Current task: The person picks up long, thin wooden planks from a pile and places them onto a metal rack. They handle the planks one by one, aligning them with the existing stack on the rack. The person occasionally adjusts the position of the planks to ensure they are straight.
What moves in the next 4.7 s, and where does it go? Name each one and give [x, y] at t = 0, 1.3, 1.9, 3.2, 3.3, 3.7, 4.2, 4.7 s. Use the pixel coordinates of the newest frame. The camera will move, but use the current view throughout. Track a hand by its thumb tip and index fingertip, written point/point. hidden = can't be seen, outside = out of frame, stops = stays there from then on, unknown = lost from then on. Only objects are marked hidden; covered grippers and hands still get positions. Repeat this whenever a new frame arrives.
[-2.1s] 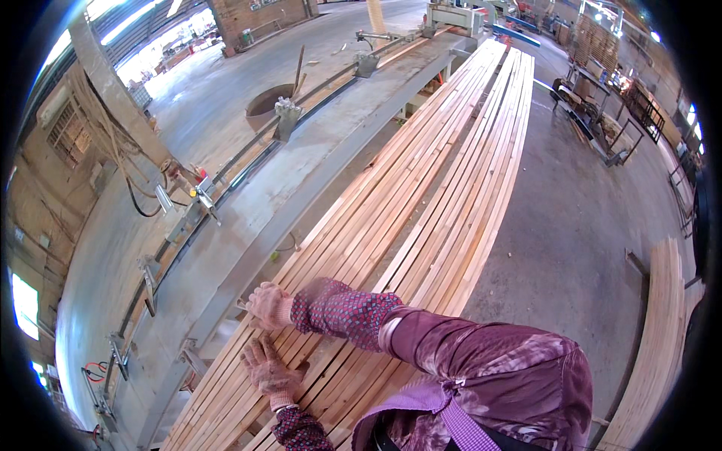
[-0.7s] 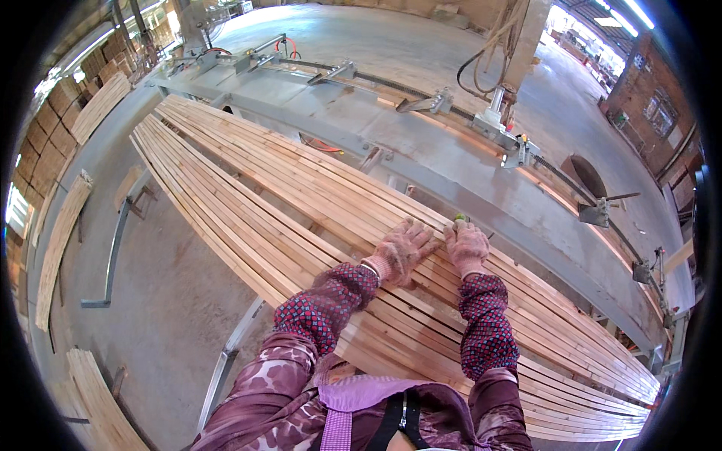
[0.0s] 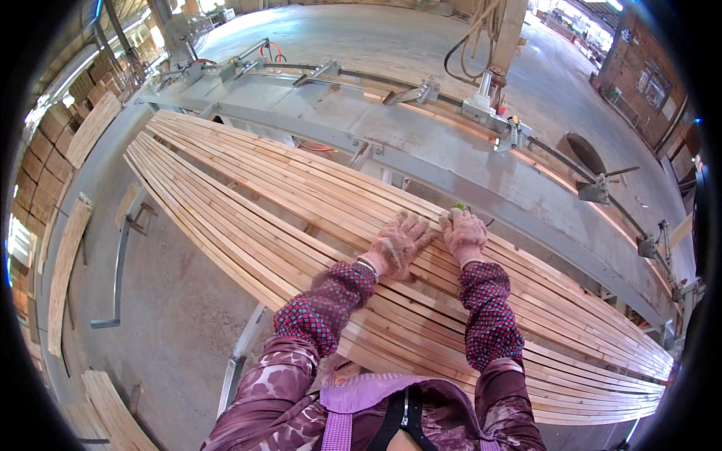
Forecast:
bundle of long wooden planks: [378, 220] [383, 218] [383, 221] [397, 220] [387, 213] [390, 221] [538, 268] [561, 290]
left hand: [414, 273]/[434, 231] [420, 275]/[439, 232] [424, 275]/[441, 232] [431, 280]/[447, 237] [431, 281]/[447, 236] [431, 275]/[452, 235] [419, 275]/[435, 230] [395, 256]/[376, 225]
right hand: [442, 218]/[454, 215] [450, 218]/[460, 217] [452, 218]/[462, 217] [469, 207]/[473, 211] [468, 205]/[474, 212] [468, 218]/[479, 221] [462, 219]/[467, 224] [459, 217]/[468, 223]

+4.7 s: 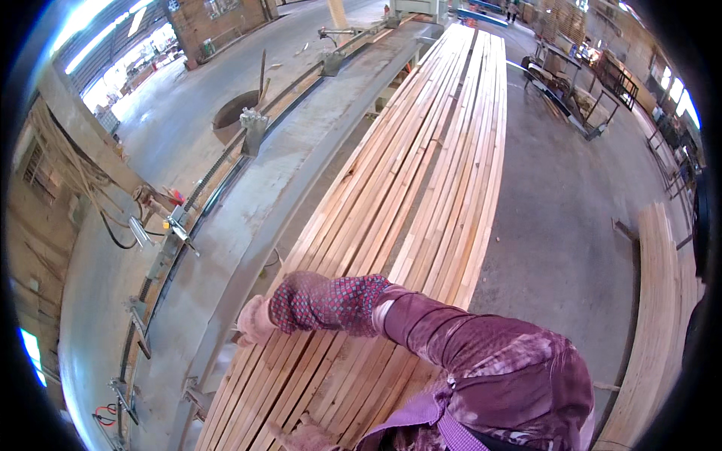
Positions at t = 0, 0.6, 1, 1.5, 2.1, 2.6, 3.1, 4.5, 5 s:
bundle of long wooden planks: [333, 254] [325, 255] [324, 285] [267, 304] [255, 345] [255, 345] [282, 265] [318, 213] [318, 213]
left hand: [291, 413]/[263, 421] [302, 408]/[270, 410] [295, 426]/[272, 433] [289, 411]/[256, 424] outside [405, 435]/[389, 443] [372, 421]/[347, 434] [313, 244]/[278, 239] [299, 225]/[287, 236]
right hand: [251, 347]/[259, 331] [255, 345]/[273, 321] [243, 383]/[255, 361] [232, 362]/[222, 342] [282, 424]/[255, 403] [290, 416]/[267, 403] [292, 209]/[289, 195] [308, 176]/[317, 169] [302, 173]/[318, 168]

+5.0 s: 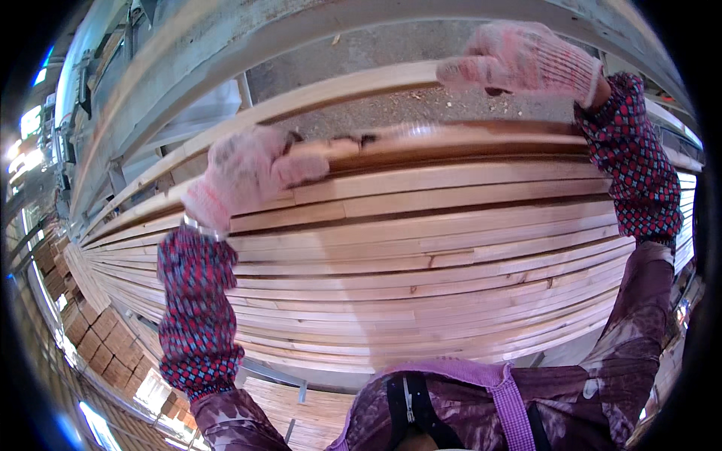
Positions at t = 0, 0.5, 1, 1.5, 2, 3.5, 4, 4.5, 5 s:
bundle of long wooden planks: [372, 214] [372, 214] [277, 188] outside stops
knotty wooden plank: [389, 147] [390, 124] hidden hidden hidden hidden hidden hidden hidden
left hand: [326, 178]/[303, 148] [331, 137]/[295, 136] [335, 357]/[282, 317] [339, 397]/[325, 381] [325, 409]/[319, 405] [295, 382]/[296, 380] [232, 380]/[232, 380] [168, 340]/[171, 341] [112, 292]/[115, 288]
right hand: [444, 68]/[483, 75] [444, 58]/[483, 74] [462, 102]/[487, 90] [415, 10]/outside [241, 373]/[225, 367] [240, 360]/[241, 353] [190, 345]/[198, 345] [154, 322]/[158, 317] [122, 295]/[126, 291]

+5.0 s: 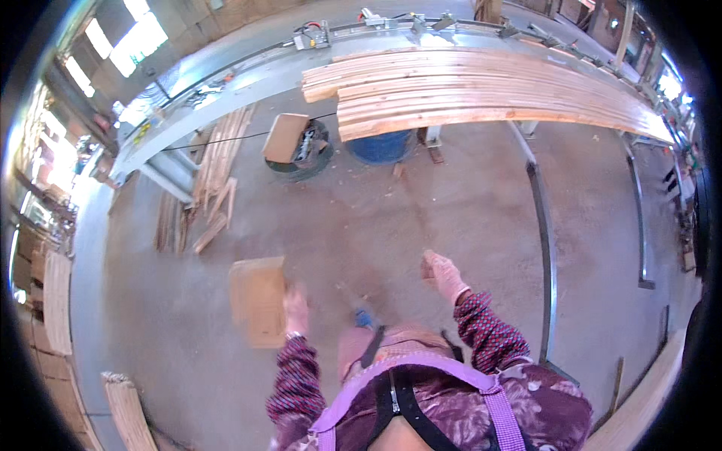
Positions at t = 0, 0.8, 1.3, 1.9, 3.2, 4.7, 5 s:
bundle of long wooden planks: [530, 101] [490, 107] [511, 127] [519, 128] [535, 142] [599, 332] [580, 386]
left hand: [302, 285]/[306, 284] [339, 96]/[344, 103] [354, 119]/[359, 133] [396, 108]/[414, 130] [414, 105]/[433, 136] [515, 385]/[487, 394] [538, 436]/[515, 444]
right hand: [426, 254]/[419, 260] [396, 132]/[388, 140] [405, 158]/[403, 172] [396, 158]/[403, 170] [410, 167]/[413, 175] [472, 399]/[457, 374] outside/[443, 439]

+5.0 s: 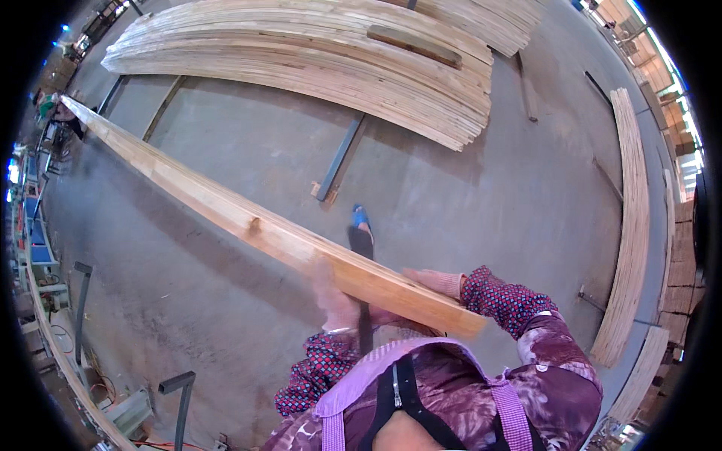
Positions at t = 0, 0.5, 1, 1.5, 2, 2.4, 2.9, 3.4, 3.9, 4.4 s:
bundle of long wooden planks: [237, 214] [305, 124] [322, 120] [337, 137] [340, 148] [349, 149] [330, 133] [330, 133] hidden hidden
left hand: [322, 264]/[344, 252] [394, 154]/[395, 159] [392, 131]/[389, 139] [392, 141]/[385, 147] [378, 155]/[376, 161] [387, 156]/[389, 166] [367, 162]/[373, 170] [351, 242]/[356, 241] [408, 297]/[411, 295] [378, 363]/[377, 361]
right hand: [403, 270]/[398, 290] [451, 171]/[450, 194] [431, 150]/[430, 164] [419, 146]/[422, 147] [411, 190]/[410, 190] [418, 180]/[416, 186] [401, 179]/[398, 182] [407, 163]/[407, 163] [400, 178]/[400, 175] [339, 284]/[338, 283]

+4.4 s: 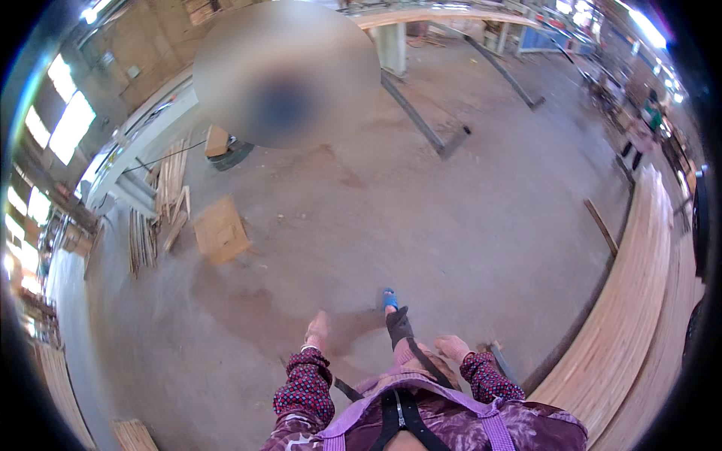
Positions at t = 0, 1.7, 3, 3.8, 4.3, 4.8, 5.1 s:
bundle of long wooden planks: [406, 17] [294, 38] [316, 45] stops
left hand: [321, 320]/[322, 319] [227, 91]/[228, 87] [251, 84]/[254, 95] [262, 71]/[272, 80] [263, 71]/[272, 80] [267, 80]/[274, 82] [268, 83]/[274, 85]
right hand: [438, 348]/[436, 347] [280, 113]/[284, 117] [256, 95]/[260, 100] stops

